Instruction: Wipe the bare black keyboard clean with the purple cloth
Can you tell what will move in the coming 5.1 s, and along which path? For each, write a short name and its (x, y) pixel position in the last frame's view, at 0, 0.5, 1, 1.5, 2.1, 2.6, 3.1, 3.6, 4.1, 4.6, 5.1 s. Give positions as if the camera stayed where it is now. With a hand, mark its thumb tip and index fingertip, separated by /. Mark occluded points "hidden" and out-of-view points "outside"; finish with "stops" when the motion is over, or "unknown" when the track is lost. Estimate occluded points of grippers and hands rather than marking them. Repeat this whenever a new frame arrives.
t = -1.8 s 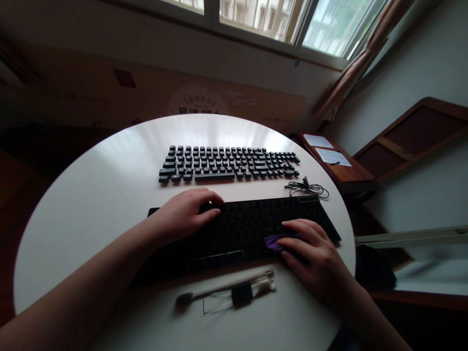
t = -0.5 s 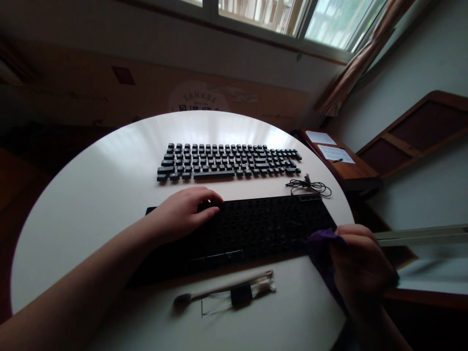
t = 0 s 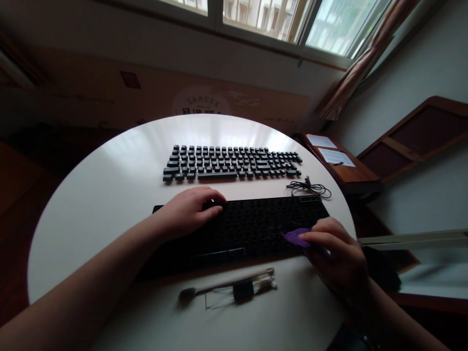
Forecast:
purple cloth: (301, 240) (282, 244) (285, 240) (319, 242) (268, 239) (269, 238) (269, 241) (266, 242) (267, 239) (269, 243) (299, 224)
right hand: (306, 242)/(302, 240) (282, 253)/(280, 235) (293, 243)/(292, 243) (326, 229)/(322, 231) (272, 256)/(272, 251) (274, 253)/(273, 247) (275, 255)/(270, 254) (276, 253)/(269, 250) (275, 253)/(269, 245) (279, 256)/(274, 256) (306, 211)/(304, 208)

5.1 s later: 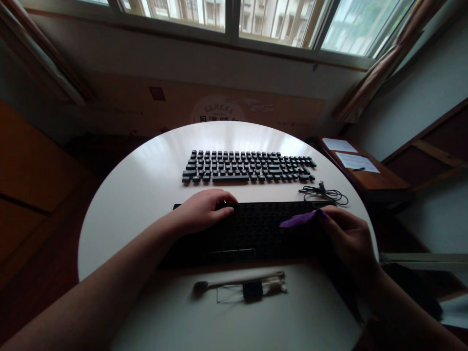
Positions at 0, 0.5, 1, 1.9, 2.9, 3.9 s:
purple cloth: (311, 228) (272, 239) (269, 244) (269, 244) (319, 232) (258, 247)
right hand: (319, 215)/(316, 212) (280, 249)/(275, 249) (275, 261)/(269, 258) (273, 261)/(270, 252) (322, 200)/(313, 203) (261, 262)/(259, 252)

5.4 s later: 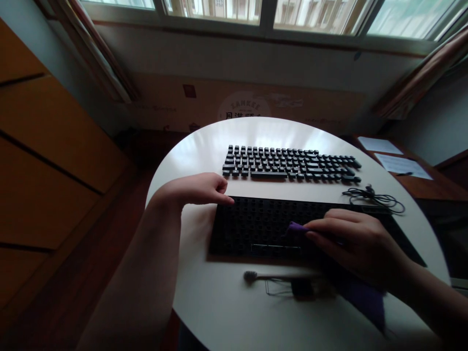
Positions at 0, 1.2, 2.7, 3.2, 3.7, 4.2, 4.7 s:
purple cloth: (333, 265) (321, 273) (249, 247) (232, 249) (233, 252) (223, 251) (225, 253)
left hand: (233, 204)/(216, 198) (231, 211)/(214, 199) stops
right hand: (312, 236)/(305, 232) (312, 252)/(302, 255) (252, 262)/(248, 262) (240, 257)/(235, 254) (237, 261)/(244, 266) (230, 253)/(224, 251) (229, 260)/(224, 260)

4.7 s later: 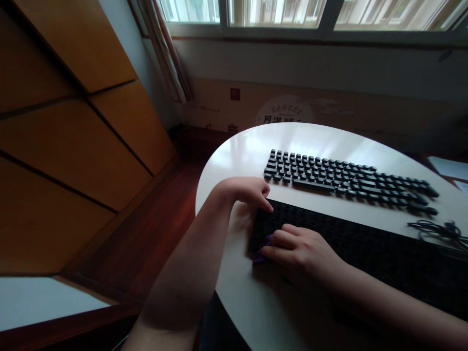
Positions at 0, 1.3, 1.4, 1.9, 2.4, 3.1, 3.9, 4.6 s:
purple cloth: (264, 249) (317, 264) (324, 261) (332, 223) (333, 229) (319, 211) (320, 215) (341, 190)
left hand: (271, 213)/(260, 200) (272, 207)/(261, 200) (272, 207)/(260, 199) (276, 184)/(260, 186) (280, 166)/(264, 174) (322, 191)/(313, 190) (324, 189)/(308, 192) (315, 170)/(303, 174)
right hand: (268, 257)/(262, 256) (286, 227)/(274, 230) (311, 227)/(301, 229) (331, 188)/(324, 182) (326, 197)/(315, 199) (326, 175)/(318, 178) (316, 179)/(306, 181) (353, 160)/(338, 163)

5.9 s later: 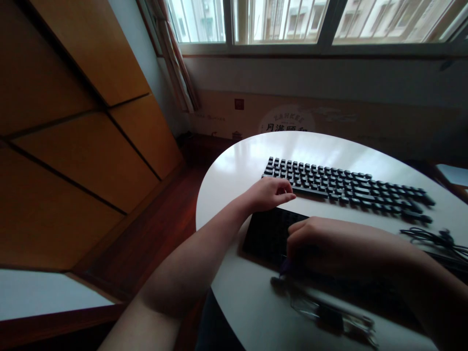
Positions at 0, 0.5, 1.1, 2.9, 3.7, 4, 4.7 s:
purple cloth: (294, 263) (261, 242) (291, 233) (399, 226) (309, 228) (301, 227) (283, 237)
left hand: (294, 199)/(291, 199) (296, 212)/(285, 209) (297, 214)/(281, 209) (295, 216)/(282, 209) (293, 214)/(285, 211) (293, 215)/(289, 212) (294, 215)/(290, 210)
right hand: (307, 262)/(294, 275) (272, 240)/(275, 247) (294, 227)/(286, 226) (381, 220)/(382, 222) (311, 217)/(306, 216) (303, 233)/(295, 214) (281, 266)/(263, 238)

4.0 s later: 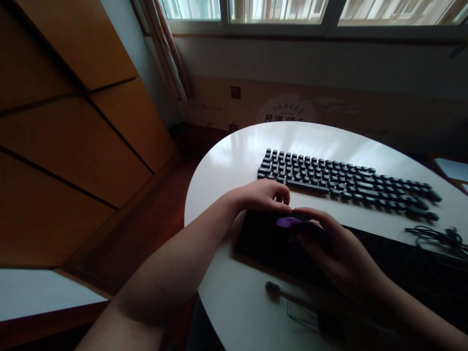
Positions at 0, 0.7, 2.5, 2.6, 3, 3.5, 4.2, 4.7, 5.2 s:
purple cloth: (300, 228) (279, 239) outside (445, 268) (325, 254) (344, 228) (304, 239) (298, 247) (313, 250)
left hand: (291, 213)/(286, 210) (292, 213)/(288, 208) (291, 213)/(286, 208) (291, 214)/(286, 210) (297, 215)/(287, 211) (279, 215)/(283, 209) stops
right hand: (302, 235)/(293, 213) (277, 272)/(257, 241) outside unknown

